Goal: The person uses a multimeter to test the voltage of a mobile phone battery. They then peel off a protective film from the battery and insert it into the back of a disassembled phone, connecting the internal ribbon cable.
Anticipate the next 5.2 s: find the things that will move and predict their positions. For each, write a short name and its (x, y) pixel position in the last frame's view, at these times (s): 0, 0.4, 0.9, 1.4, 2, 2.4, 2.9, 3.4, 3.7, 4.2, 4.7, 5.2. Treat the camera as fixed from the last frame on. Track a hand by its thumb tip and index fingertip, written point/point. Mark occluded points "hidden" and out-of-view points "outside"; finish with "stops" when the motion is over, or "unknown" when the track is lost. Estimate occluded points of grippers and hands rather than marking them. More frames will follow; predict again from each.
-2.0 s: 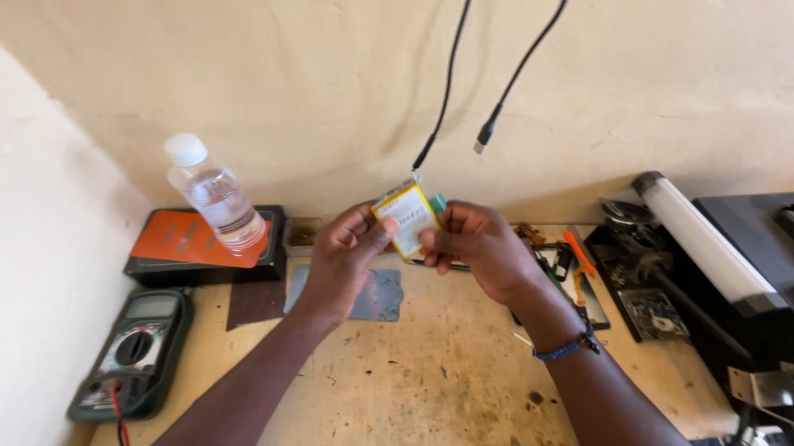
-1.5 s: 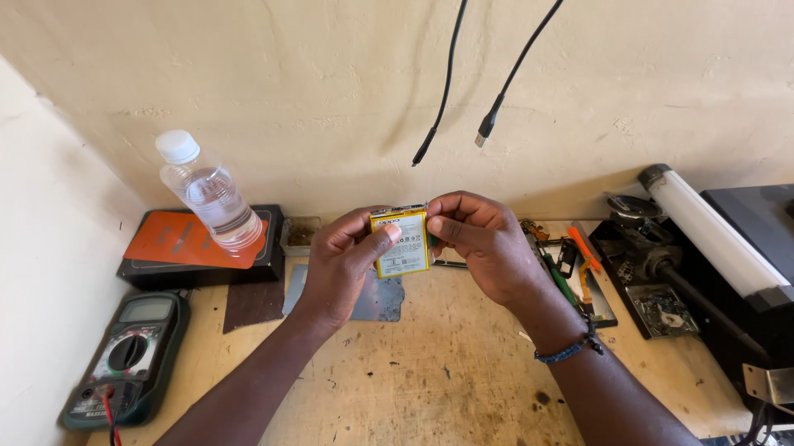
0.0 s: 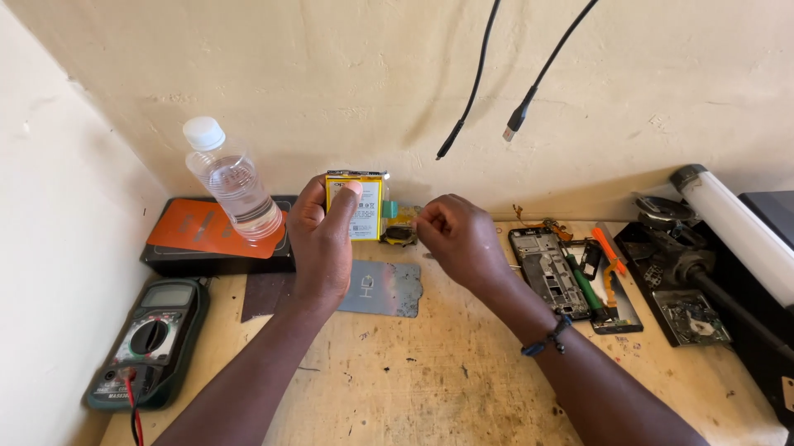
yellow-edged phone battery: (356, 207) (377, 220) (398, 278) (395, 274) (402, 284) (399, 281) (399, 279) (395, 270) (399, 259) (402, 256) (402, 254) (407, 247)
strip of yellow tape: (404, 213) (439, 186) (425, 199) (414, 206) (434, 221) (445, 212) (430, 223) (440, 215) (422, 227) (422, 227) (435, 219) (445, 162)
left hand: (351, 191)/(353, 191) (383, 192)/(387, 204) (423, 216)/(426, 212) (414, 212)/(418, 216) (428, 232)/(435, 230) (413, 231)/(422, 229) (427, 220)/(428, 219) (408, 205)/(413, 209) (398, 197)/(407, 212) (398, 197)/(409, 216) (392, 194)/(404, 214) (403, 201)/(418, 212)
right hand: (415, 222)/(422, 227) (455, 203)/(454, 207) (445, 212)/(443, 217) (448, 209)/(442, 215) (438, 217)/(436, 223) (453, 208)/(446, 212) (435, 220)/(436, 226) (449, 212)/(448, 216) (434, 225)/(431, 230) (433, 224)/(430, 228) (445, 213)/(437, 215) (423, 245)/(452, 163)

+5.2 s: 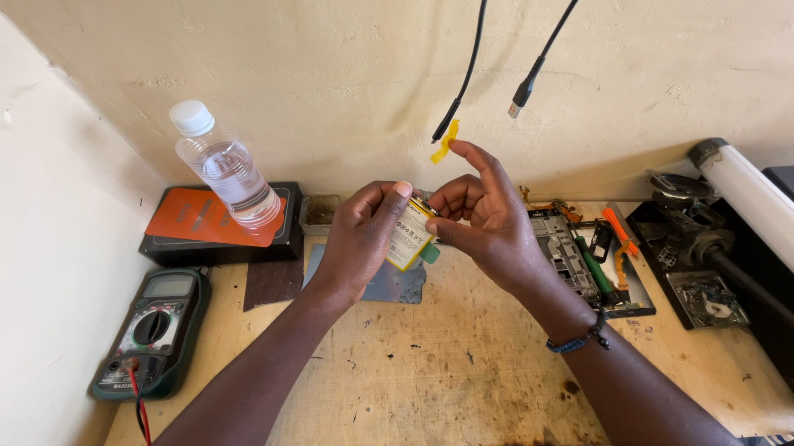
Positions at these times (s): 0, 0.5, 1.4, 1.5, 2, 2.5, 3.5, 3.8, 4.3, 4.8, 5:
strip of yellow tape: (445, 141) (444, 157) (455, 159) (452, 159) (446, 164) (443, 170) (448, 184) (446, 198) (432, 209) stops
left hand: (402, 185)/(418, 196) (405, 187)/(420, 199) (423, 203)/(427, 199) (425, 201)/(427, 199) (421, 201)/(421, 207) (418, 205)/(418, 208) (404, 192)/(414, 195) (406, 193)/(420, 193) (411, 203)/(424, 195) (413, 207)/(427, 198) (415, 201)/(430, 198)
right hand: (424, 230)/(453, 143) (432, 216)/(450, 161) (449, 203)/(462, 160) (436, 210)/(456, 158) (445, 205)/(453, 166) (436, 215)/(448, 167) (470, 186)/(459, 175) (460, 190)/(449, 188) (445, 200)/(437, 205) (442, 203)/(432, 210) (443, 205)/(434, 211)

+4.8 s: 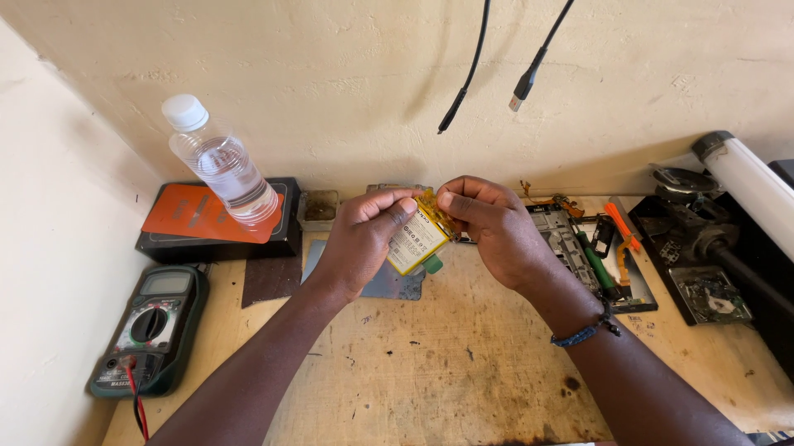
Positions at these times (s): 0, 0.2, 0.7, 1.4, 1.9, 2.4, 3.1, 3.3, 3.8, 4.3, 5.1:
yellow-edged phone battery: (413, 237) (413, 238) (407, 237) (403, 231) (408, 228) (398, 221) (398, 225) (397, 225) (398, 222) (410, 238) (411, 233)
strip of yellow tape: (432, 207) (430, 207) (422, 205) (415, 201) (417, 203) (412, 200) (414, 204) (414, 204) (415, 205) (422, 210) (428, 216)
left hand: (411, 202)/(426, 193) (413, 196)/(429, 193) (419, 201)/(424, 196) (408, 199)/(416, 199) (424, 201)/(423, 189) (404, 190)/(408, 191) (404, 190)/(409, 195) (403, 187)/(408, 192) (404, 190)/(407, 192) (416, 204)/(422, 209) (405, 204)/(427, 186)
right hand: (441, 198)/(431, 205) (442, 201)/(433, 206) (432, 211)/(428, 205) (420, 214)/(423, 200) (424, 213)/(421, 211) (425, 208)/(424, 205) (441, 204)/(433, 207) (436, 212)/(429, 215) (428, 210)/(426, 214) (428, 210)/(430, 216) (436, 206)/(428, 213)

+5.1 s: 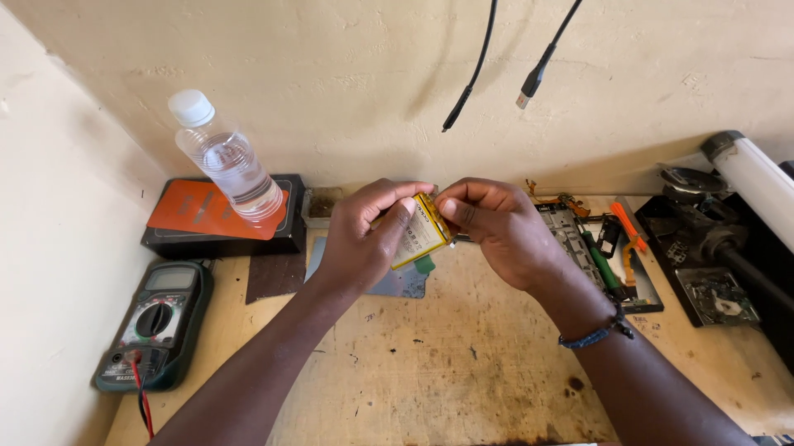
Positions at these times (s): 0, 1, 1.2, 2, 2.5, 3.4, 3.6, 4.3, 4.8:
left hand: (410, 202)/(433, 184) (418, 206)/(433, 200) (416, 202)/(428, 199) (414, 208)/(429, 212) (417, 213)/(425, 218) (420, 197)/(423, 198) (414, 197)/(421, 200) (428, 210)/(426, 206) (428, 198)/(419, 196)
right hand: (441, 204)/(433, 212) (428, 217)/(427, 222) (431, 219)/(427, 219) (438, 214)/(432, 225) (433, 212)/(427, 224) (429, 211)/(427, 211) (424, 213)/(422, 215) (432, 206)/(435, 207) (439, 202)/(438, 199)

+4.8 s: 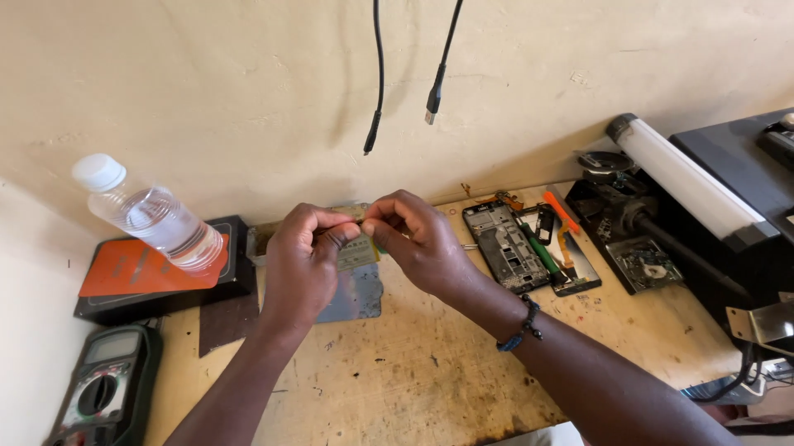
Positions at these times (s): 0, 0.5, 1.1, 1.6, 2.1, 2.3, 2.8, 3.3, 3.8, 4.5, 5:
yellow-edged phone battery: (354, 248) (341, 258) (302, 266) (292, 259) (271, 261) (287, 259) (288, 232) (276, 251) (284, 309) (258, 333) (258, 333)
disassembled phone frame: (505, 247) (505, 247) (501, 255) (497, 256) (454, 233) (409, 265) (379, 311) (372, 319) stops
orange ribbon cable with small board: (509, 199) (509, 199) (509, 199) (509, 199) (509, 199) (509, 199) (509, 199) (509, 199) (509, 199) (503, 201) (399, 191)
left hand: (359, 221)/(351, 220) (350, 222)/(344, 231) (344, 221)/(339, 225) (319, 198)/(336, 211) (324, 211)/(316, 202) (346, 216)/(336, 199) (306, 203)/(272, 182) (318, 214)/(295, 188) (327, 282)/(333, 268) (325, 274)/(306, 283) (371, 261)/(366, 245)
right hand: (369, 223)/(368, 220) (359, 227)/(356, 231) (462, 232)/(488, 222) (450, 227)/(489, 203) (404, 208)/(451, 184) (368, 240)/(405, 217) (346, 282)/(366, 253) (368, 235)/(363, 242) (499, 194)/(493, 192) (508, 201)/(503, 196) (410, 195)/(407, 187)

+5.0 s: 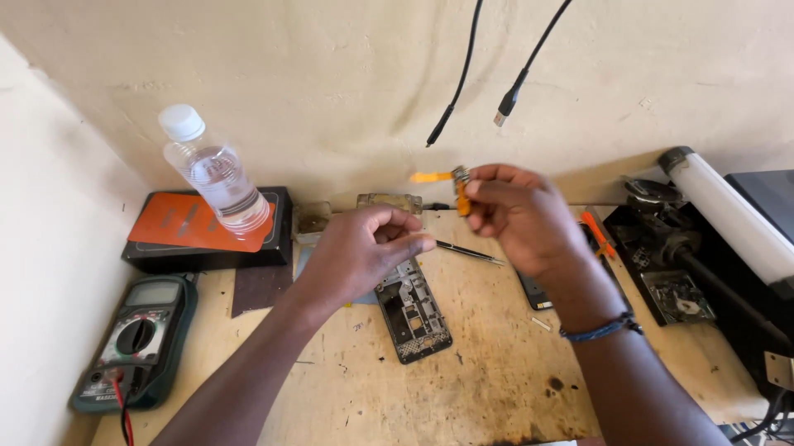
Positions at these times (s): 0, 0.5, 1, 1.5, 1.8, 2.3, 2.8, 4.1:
disassembled phone frame: (411, 308) (411, 308) (411, 308) (407, 304) (412, 304) (398, 225) (397, 189) (378, 166)
orange ribbon cable with small board: (455, 183) (399, 221) (396, 225) (416, 261) (417, 255) (439, 220) (423, 214) (454, 186)
left hand: (430, 244)/(421, 229) (398, 216)/(399, 212) (395, 212)/(399, 197) (379, 257)/(376, 268) (388, 257)/(387, 258) (370, 178)/(363, 166) (383, 181)/(393, 170) (370, 180)/(379, 161)
right hand: (469, 188)/(465, 180) (406, 230)/(405, 232) (402, 227)/(399, 217) (424, 254)/(416, 246) (423, 250)/(419, 240) (432, 221)/(434, 210) (419, 213)/(423, 207) (468, 180)/(477, 176)

